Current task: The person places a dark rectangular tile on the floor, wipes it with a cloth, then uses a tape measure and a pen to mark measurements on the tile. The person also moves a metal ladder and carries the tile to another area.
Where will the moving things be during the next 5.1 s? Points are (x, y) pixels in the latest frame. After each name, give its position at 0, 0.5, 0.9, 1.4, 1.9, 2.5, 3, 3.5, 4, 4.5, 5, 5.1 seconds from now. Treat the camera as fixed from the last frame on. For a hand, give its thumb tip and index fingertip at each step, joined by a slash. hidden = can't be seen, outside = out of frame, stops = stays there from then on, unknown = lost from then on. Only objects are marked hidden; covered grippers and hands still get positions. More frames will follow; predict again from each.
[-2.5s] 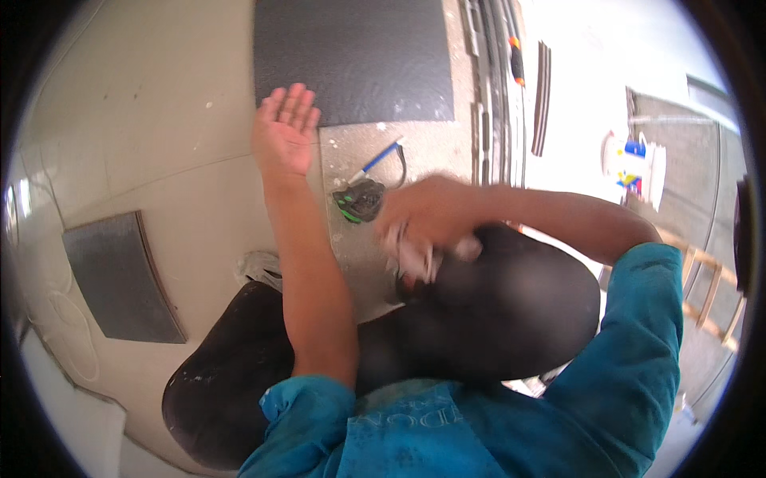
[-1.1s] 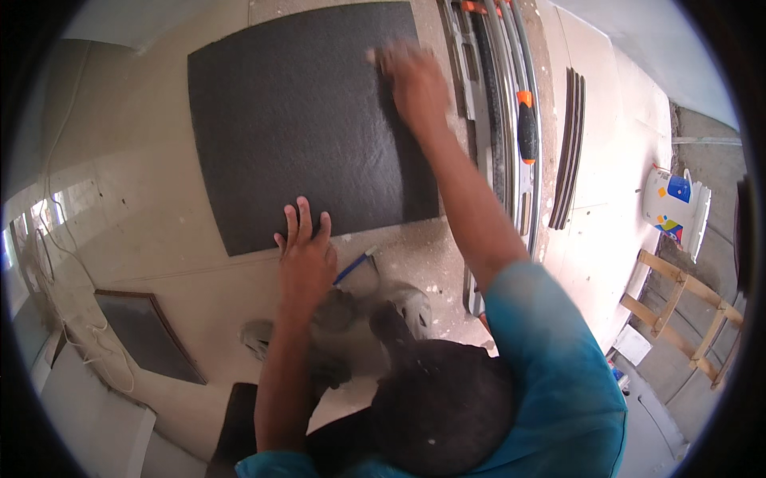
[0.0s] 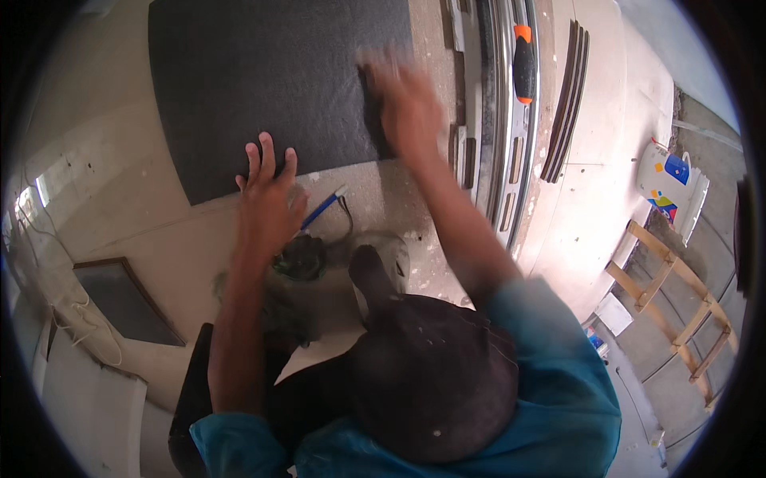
crumpled pinkish cloth: (377, 62) (402, 69) (404, 118) outside outside outside (404, 62) (422, 99) (436, 132) (434, 71) outside (432, 48)
left hand: (300, 192)/(292, 153) (298, 184)/(290, 145) (297, 193)/(289, 150) (301, 193)/(290, 150) (325, 181)/(307, 144) (335, 176)/(318, 134) (305, 193)/(294, 153) (302, 189)/(293, 147) (299, 184)/(292, 145) (300, 194)/(293, 154) (297, 187)/(288, 148) (298, 183)/(291, 144)
right hand: (388, 87)/(374, 69) (392, 93)/(379, 77) (393, 133)/(384, 115) outside outside outside (389, 88)/(383, 57) outside (377, 115)/(393, 100) (371, 34)/(390, 22) outside (374, 30)/(392, 18)

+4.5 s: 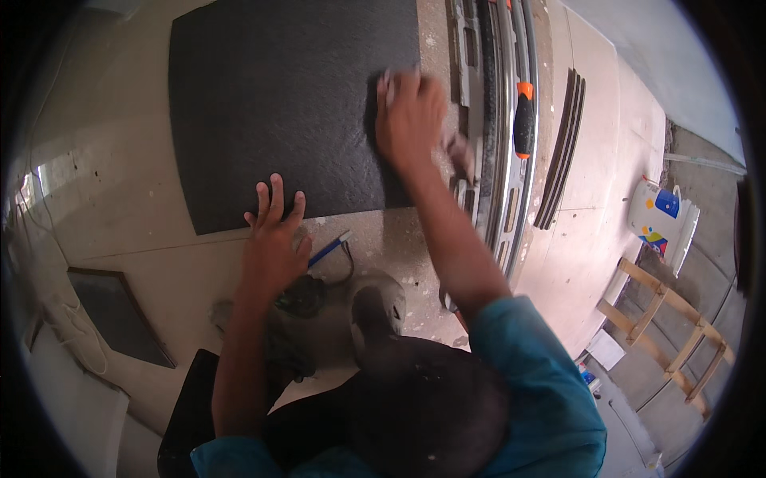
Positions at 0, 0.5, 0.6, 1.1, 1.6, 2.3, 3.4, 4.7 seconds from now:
crumpled pinkish cloth: (440, 129) (443, 52) (440, 103) (415, 296) (424, 292) stops
green and black tape measure: (300, 295) (300, 295) (300, 295) (311, 307) (319, 317) (380, 319) (406, 229) (394, 213)
blue pen with white end: (327, 250) (327, 250) (327, 250) (327, 250) (369, 253) (399, 286) (420, 207) (426, 196)
small white pen cap: (296, 272) (296, 272) (296, 272) (322, 251) (354, 226) (382, 257) (406, 185) (422, 166)
left hand: (305, 239)/(300, 199) (302, 231)/(296, 192) (303, 228)/(299, 189) (316, 313)/(317, 283) (325, 322)/(317, 274) (347, 303)/(348, 273) (184, 217)/(187, 210) (183, 206)/(177, 199)
right hand: (384, 87)/(402, 76) (379, 7)/(397, 4) (387, 83)/(405, 72) (383, 284)/(388, 271) (357, 264)/(367, 256) (382, 333)/(394, 290) (407, 245)/(427, 208) (385, 220)/(406, 195)

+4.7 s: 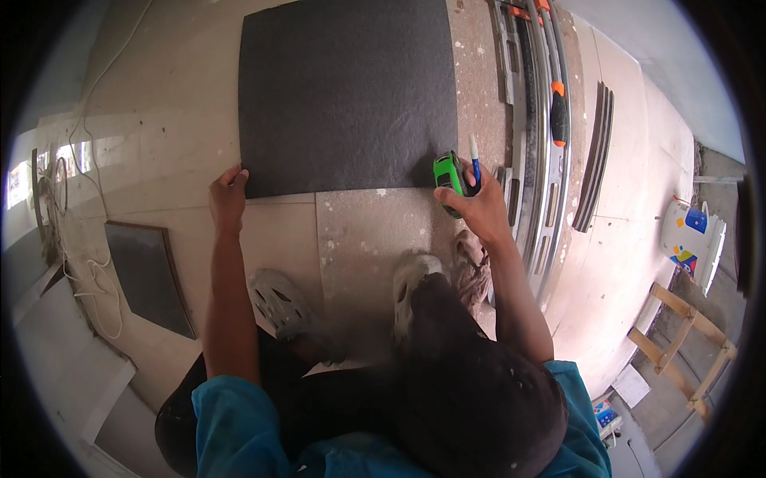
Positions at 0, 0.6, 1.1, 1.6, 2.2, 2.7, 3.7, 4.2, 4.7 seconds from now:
green and black tape measure: (450, 179) (420, 225) (451, 201) (447, 204) (483, 190) (489, 189) (493, 198) (491, 197) (497, 199)
blue pen with white end: (476, 170) (431, 209) (464, 184) (461, 187) (495, 173) (500, 170) (530, 218) (508, 219) (455, 241)
small white pen cap: (473, 147) (410, 199) (448, 169) (444, 172) (484, 157) (491, 154) (535, 197) (524, 195) (448, 233)
left hand: (245, 173)/(239, 169) (395, 222)/(398, 199) (350, 191)/(345, 164) (332, 195)/(331, 184) (237, 188)/(235, 184) (238, 188)/(230, 178) (429, 178)/(433, 171) stops
right hand: (440, 194)/(458, 179) (421, 248)/(420, 201) (452, 226)/(461, 186) (443, 232)/(459, 185) (480, 208)/(500, 184) (484, 208)/(506, 186) (499, 210)/(516, 211) (515, 216)/(498, 202) (451, 243)/(453, 239)

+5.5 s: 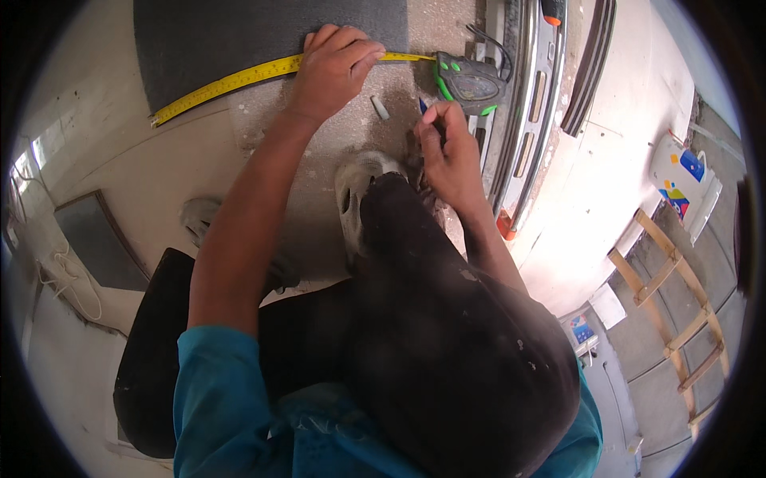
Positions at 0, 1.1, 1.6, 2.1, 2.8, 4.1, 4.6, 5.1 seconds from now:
green and black tape measure: (468, 84) (454, 79) (464, 80) (460, 81) (458, 91) (490, 95) stops
blue pen with white end: (424, 108) (454, 80) (458, 69) (458, 68) (453, 82) (430, 88) stops
right hand: (426, 128)/(428, 114) (438, 100)/(448, 65) (442, 88)/(461, 53) (445, 83)/(460, 53) (440, 86)/(453, 63) (410, 79)/(412, 72) stops

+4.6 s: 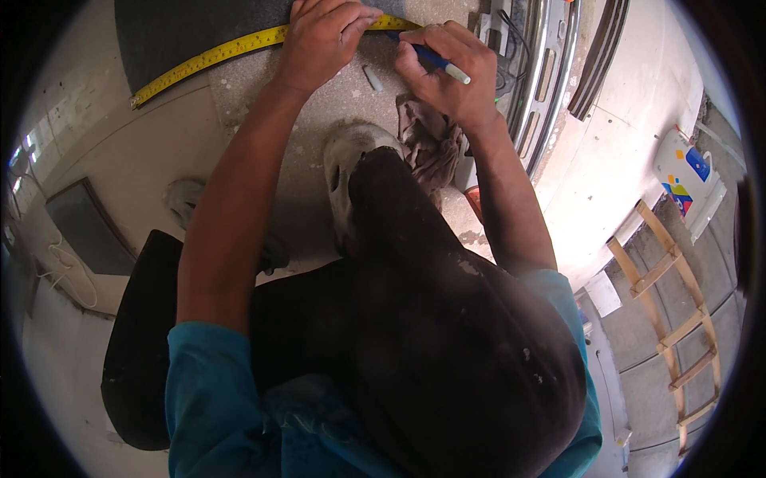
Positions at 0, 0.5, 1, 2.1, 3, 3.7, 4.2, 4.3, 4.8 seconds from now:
green and black tape measure: (496, 72) (495, 72) (495, 75) (495, 81) (496, 64) (425, 23) hidden hidden hidden
blue pen with white end: (430, 56) (427, 55) (427, 55) (424, 57) (450, 67) (436, 9) hidden hidden hidden
left hand: (371, 18)/(375, 12) (372, 17)/(374, 11) (374, 16)/(374, 12) (373, 17)/(374, 13) (370, 17)/(371, 12) outside unknown
right hand: (408, 46)/(408, 37) (404, 47)/(405, 37) (403, 47)/(405, 37) (401, 49)/(404, 40) (415, 55)/(420, 44) (425, 32)/(419, 0) unknown

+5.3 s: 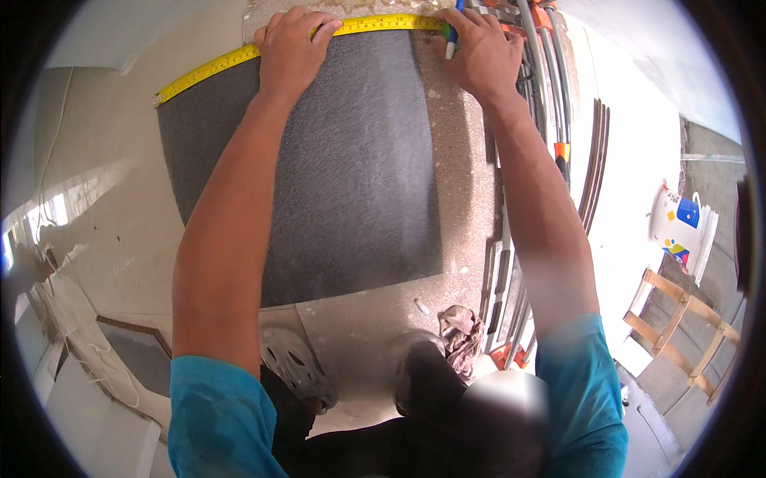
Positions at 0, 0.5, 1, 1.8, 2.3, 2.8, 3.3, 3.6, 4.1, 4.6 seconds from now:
green and black tape measure: (455, 32) (449, 32) (463, 27) (512, 65) (512, 66) (511, 67) (513, 65) (453, 36) (460, 141) (369, 334)
blue pen with white end: (455, 29) (449, 28) (451, 21) (436, 24) (434, 24) (432, 24) (439, 27) (469, 8) (495, 80) (327, 342)
left hand: (337, 27)/(329, 20) (366, 21)/(355, 16) (371, 19)/(355, 17) (365, 18)/(354, 17) (366, 18)/(354, 19) (366, 18)/(354, 16) (369, 21)/(353, 17) (364, 19)/(352, 16) (313, 121)/(303, 98) (264, 306)/(245, 266)
right hand: (441, 40)/(443, 15) (441, 27)/(446, 5) (444, 10)/(445, 20) (426, 19)/(435, 24) (425, 19)/(434, 23) (422, 19)/(433, 25) (431, 20)/(438, 24) (437, 42)/(456, 9) (442, 170)/(469, 106) (356, 373)/(335, 356)

